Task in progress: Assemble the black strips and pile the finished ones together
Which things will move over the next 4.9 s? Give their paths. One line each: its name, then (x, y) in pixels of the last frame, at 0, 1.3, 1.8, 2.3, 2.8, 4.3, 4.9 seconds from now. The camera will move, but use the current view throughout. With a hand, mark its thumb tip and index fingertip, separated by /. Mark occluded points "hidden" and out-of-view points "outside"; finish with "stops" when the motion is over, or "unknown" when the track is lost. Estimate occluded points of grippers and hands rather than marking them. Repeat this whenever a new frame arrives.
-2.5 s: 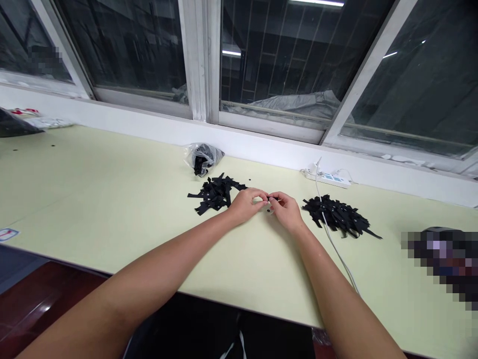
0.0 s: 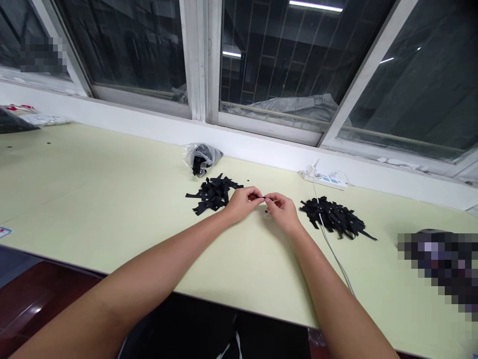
small black buckle: (266, 211) (266, 211) (266, 211) (266, 211) (266, 211) (267, 202) hidden

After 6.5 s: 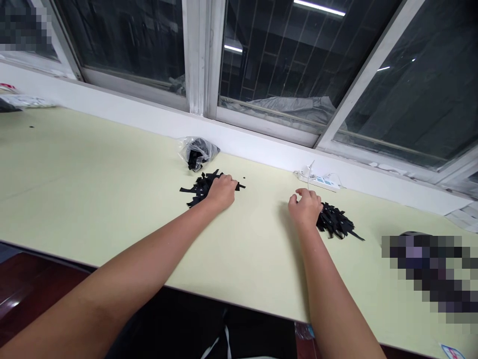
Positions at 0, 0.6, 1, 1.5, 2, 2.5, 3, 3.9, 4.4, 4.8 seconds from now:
black fabric strip: hidden hidden hidden (261, 207) (265, 201) (260, 197) (263, 198) (258, 199) stops
left hand: (231, 190)/(234, 191) (232, 187)/(237, 186) (234, 188)/(236, 194) (260, 194)/(260, 195) (259, 190)/(258, 191) (257, 194)/(258, 196) (253, 193)/(257, 191) (256, 203)/(261, 207) (252, 199)/(261, 204) (256, 201)/(263, 205)
right hand: (296, 197)/(296, 192) (291, 197)/(290, 194) (289, 197)/(286, 194) (260, 198)/(259, 195) (262, 199)/(262, 199) (260, 203)/(262, 201) (263, 201)/(266, 197) (259, 200)/(263, 199) stops

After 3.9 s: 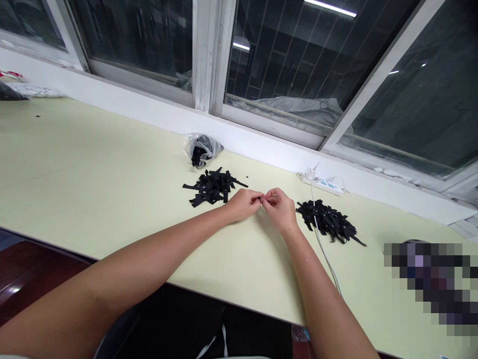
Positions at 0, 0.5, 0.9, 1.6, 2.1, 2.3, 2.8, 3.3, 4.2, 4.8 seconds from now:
left hand: (258, 203)/(264, 207) (255, 199)/(263, 205) (259, 201)/(265, 205) (256, 202)/(258, 206) (253, 201)/(255, 205) (253, 198)/(256, 201) (258, 194)/(259, 197) (260, 195)/(263, 196) (260, 199)/(261, 196) (261, 199)/(260, 200)
right hand: (262, 200)/(266, 199) (261, 200)/(262, 199) (261, 200)/(265, 199) (266, 200)/(265, 200) (264, 205)/(261, 208) (264, 203)/(262, 206) (268, 197)/(267, 199) (269, 197)/(269, 194) (264, 199)/(265, 195) (263, 199)/(265, 196)

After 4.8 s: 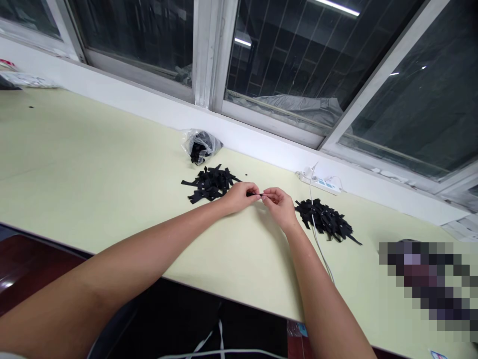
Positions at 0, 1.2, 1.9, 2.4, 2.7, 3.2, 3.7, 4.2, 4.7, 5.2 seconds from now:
small black buckle: hidden hidden hidden (269, 204) (269, 202) (270, 199) (271, 196) (263, 197) hidden hidden
left hand: (259, 197)/(258, 198) (259, 196)/(259, 197) (258, 193)/(258, 193) (254, 188)/(257, 190) (254, 191)/(257, 193) (253, 193)/(257, 195) (256, 195)/(259, 198) stops
right hand: (262, 196)/(264, 194) (262, 196)/(263, 194) (264, 195)/(265, 193) (273, 203)/(271, 204) (272, 203)/(270, 205) (272, 204)/(270, 205) (272, 197)/(273, 193) (263, 195)/(266, 194) stops

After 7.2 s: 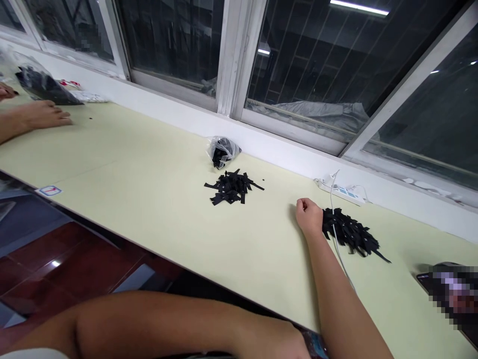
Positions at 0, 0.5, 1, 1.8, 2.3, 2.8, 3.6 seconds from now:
right hand: (300, 201)/(297, 205) (312, 202)/(308, 202) (314, 202)/(309, 202) (300, 199)/(297, 204) (281, 200)/(279, 202) (280, 200)/(281, 203) (280, 200)/(286, 200)

